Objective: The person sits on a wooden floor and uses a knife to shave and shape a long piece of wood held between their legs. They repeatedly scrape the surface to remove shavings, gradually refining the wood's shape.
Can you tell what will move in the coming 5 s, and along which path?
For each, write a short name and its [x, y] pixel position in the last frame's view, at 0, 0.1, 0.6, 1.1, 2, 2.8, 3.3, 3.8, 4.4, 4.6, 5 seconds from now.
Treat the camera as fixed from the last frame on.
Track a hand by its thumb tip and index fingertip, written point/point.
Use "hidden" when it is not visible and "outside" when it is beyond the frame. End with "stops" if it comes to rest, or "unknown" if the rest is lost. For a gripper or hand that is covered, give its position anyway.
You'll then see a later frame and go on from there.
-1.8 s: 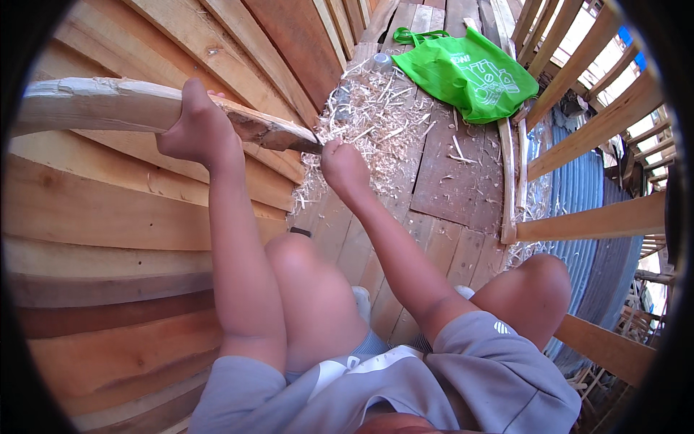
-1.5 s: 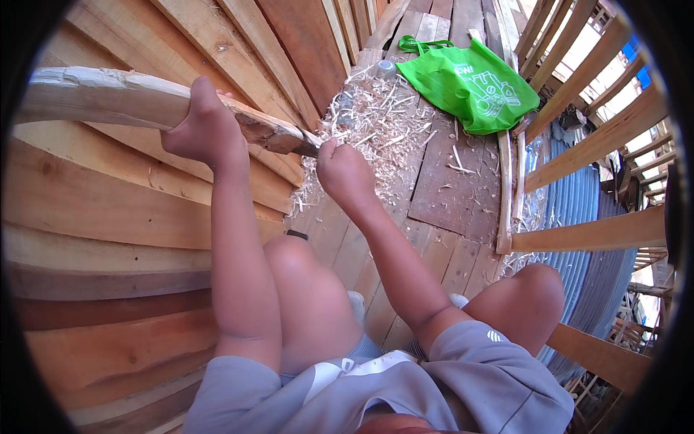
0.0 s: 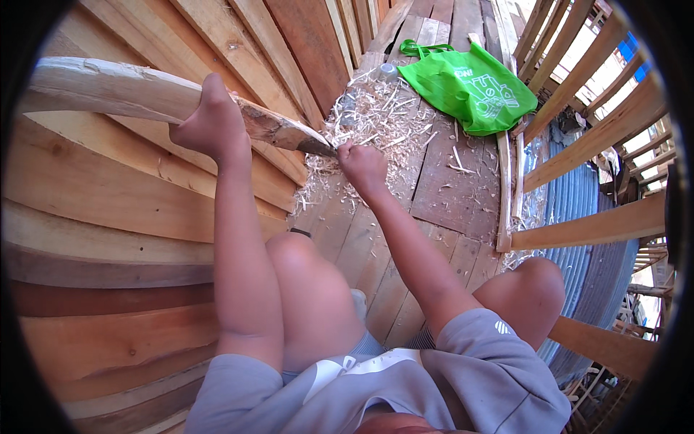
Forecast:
knife: [335, 150] [335, 149] [380, 102] [335, 152] [313, 135] [346, 161] [398, 158] [332, 154] [352, 164] [321, 154] [329, 154]
right hand: [347, 142]/[354, 159] [347, 140]/[356, 156] [390, 116]/[392, 140] [345, 168]/[352, 185] [347, 147]/[346, 167] [360, 162]/[359, 176] [399, 149]/[400, 162] [350, 158]/[348, 173] [360, 169]/[359, 175] [341, 162]/[341, 171] [342, 153]/[340, 171]

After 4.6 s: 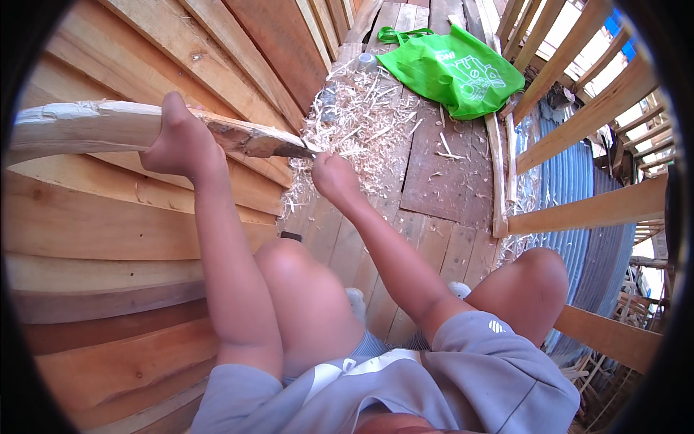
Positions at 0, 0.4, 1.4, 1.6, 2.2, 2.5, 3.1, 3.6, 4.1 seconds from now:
long tapered piece of wood: [150, 126] [154, 122] [157, 116] [155, 114] [163, 108] [158, 116] [161, 110] stops
knife: [309, 151] [317, 152] [323, 149] [326, 149] [345, 155] [317, 147] [341, 157] [314, 143] [354, 164]
left hand: [181, 92]/[177, 104] [182, 89]/[178, 104] [182, 93]/[177, 104] [183, 89]/[176, 99] [185, 88]/[181, 101] [181, 89]/[178, 100] [183, 79]/[183, 94] [186, 82]/[182, 95] [188, 75]/[184, 89]
right hand: [330, 159]/[331, 167] [329, 149]/[330, 168] [332, 150]/[332, 168] [334, 152]/[336, 168] [348, 162]/[351, 169] [334, 154]/[339, 166] [344, 156]/[350, 168] [335, 155]/[336, 160] [362, 167]/[365, 174]

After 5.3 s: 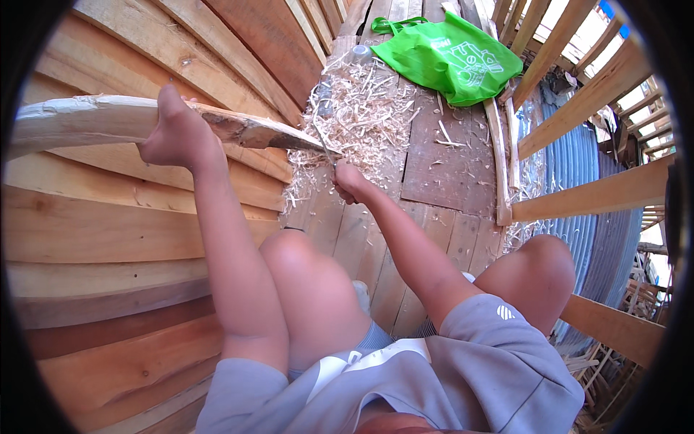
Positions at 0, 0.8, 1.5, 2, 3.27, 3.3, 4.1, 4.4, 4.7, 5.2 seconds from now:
knife: [326, 150] [321, 137] [328, 142] [323, 141] [323, 143] [317, 141] [262, 116] [317, 138] [316, 140] [356, 75]
left hand: [169, 88]/[166, 100] [168, 95]/[154, 105] [161, 90]/[140, 114] [159, 96]/[142, 116] [158, 90]/[140, 110] [157, 92]/[140, 111] [156, 94]/[140, 115] [157, 89]/[139, 113] [156, 91]/[142, 114] [154, 85]/[137, 115]
right hand: [337, 165]/[335, 182] [329, 147]/[327, 168] [329, 150]/[330, 163] [331, 158]/[329, 170] [327, 155]/[323, 172] [324, 155]/[322, 172] [287, 140]/[286, 157] [319, 151]/[316, 166] [318, 153]/[318, 168] [351, 99]/[345, 118]

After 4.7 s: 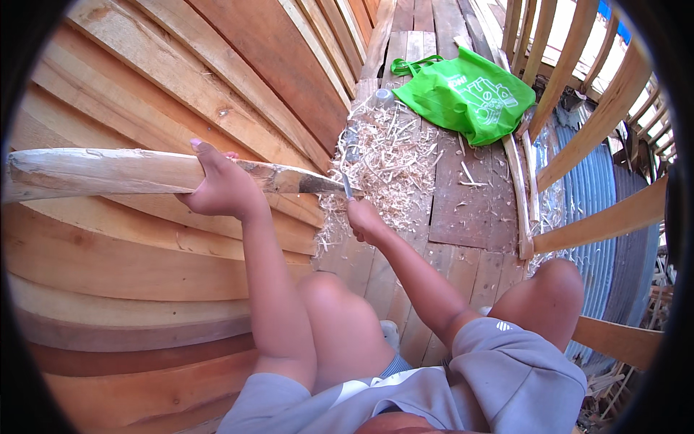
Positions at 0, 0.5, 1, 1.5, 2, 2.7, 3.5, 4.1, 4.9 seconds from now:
long tapered piece of wood: [182, 173] [184, 172] [160, 189] [132, 222] [130, 229] [142, 216] [157, 200] [146, 215] [150, 212]
knife: [348, 188] [385, 126] [396, 181] [402, 205] [396, 212] [422, 243] [426, 248] [451, 184] [415, 251]
left hand: [199, 142]/[183, 161] [197, 136]/[178, 161] [167, 133]/[150, 166] [128, 159]/[112, 191] [130, 172]/[117, 196] [144, 165]/[135, 189] [160, 150]/[160, 168] [145, 167]/[146, 186] [149, 164]/[162, 180]
right hand: [351, 201]/[350, 215] [380, 150]/[376, 168] [407, 195]/[410, 191] [416, 220]/[417, 212] [416, 216]/[416, 208] [442, 232]/[438, 225] [446, 233]/[444, 223] [459, 202]/[467, 194] [437, 235]/[433, 227]

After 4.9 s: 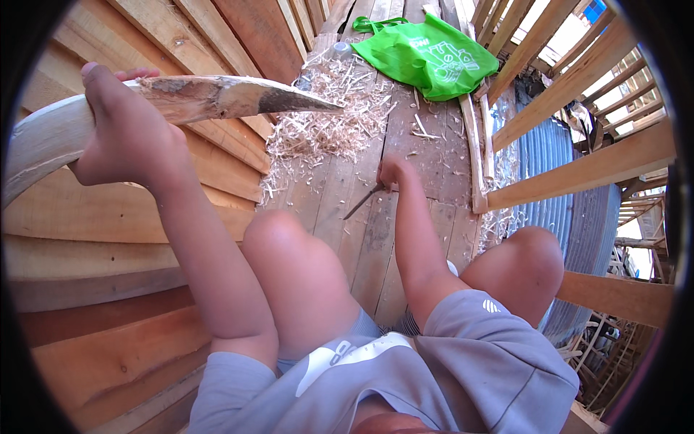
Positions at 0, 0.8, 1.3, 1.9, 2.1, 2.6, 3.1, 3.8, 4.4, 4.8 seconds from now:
long tapered piece of wood: [92, 119] [93, 118] [88, 120] [84, 134] [87, 131] [106, 122] [108, 123] [133, 94] [130, 100] [123, 105]
knife: [363, 201] [354, 179] [361, 183] [326, 193] [312, 196] [290, 185] [296, 179] [316, 126] [262, 132] [274, 148]
left hand: [101, 64]/[110, 88] [110, 64]/[108, 89] [102, 68]/[119, 83] [102, 75]/[101, 103] [106, 74]/[97, 107] [124, 71]/[98, 99] [123, 77]/[103, 104] [156, 56]/[122, 81] [164, 85]/[157, 83] [143, 85]/[147, 90]
right hand: [386, 184]/[383, 176] [375, 172]/[374, 169] [383, 175]/[380, 171] [348, 182]/[345, 180] [336, 187]/[331, 183] [309, 191]/[305, 186] [322, 182]/[320, 178] [330, 142]/[335, 155] [282, 144]/[282, 153] [291, 157]/[292, 168]

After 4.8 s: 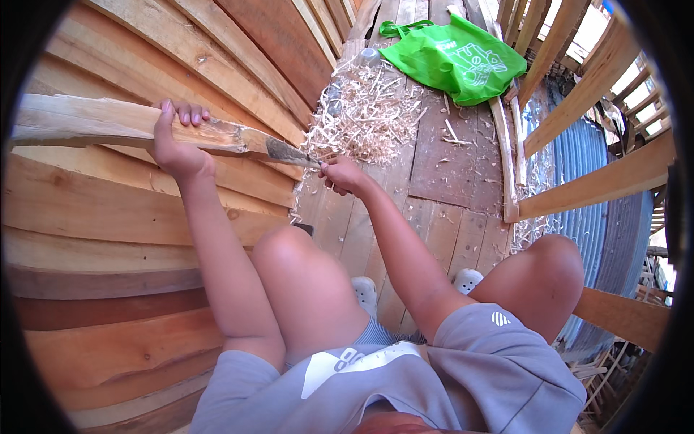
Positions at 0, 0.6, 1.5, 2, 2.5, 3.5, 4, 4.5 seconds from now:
long tapered piece of wood: [150, 126] [153, 123] [146, 137] [162, 125] [155, 149] [154, 156] [151, 164] [159, 155]
knife: [304, 157] [296, 140] [319, 166] [303, 152] [273, 153] [282, 158] [296, 162] [308, 166]
left hand: [167, 107]/[171, 111] [168, 105]/[172, 112] [164, 118]/[169, 122] [186, 105]/[195, 102] [175, 126]/[182, 131] [174, 135]/[182, 138] [174, 136]/[180, 138] [178, 129]/[183, 133]
right hand: [320, 165]/[322, 176] [308, 164]/[314, 172] [328, 161]/[332, 174] [318, 154]/[318, 175] [295, 155]/[298, 170] [289, 155]/[299, 169] [333, 178]/[335, 190] [316, 161]/[320, 183]

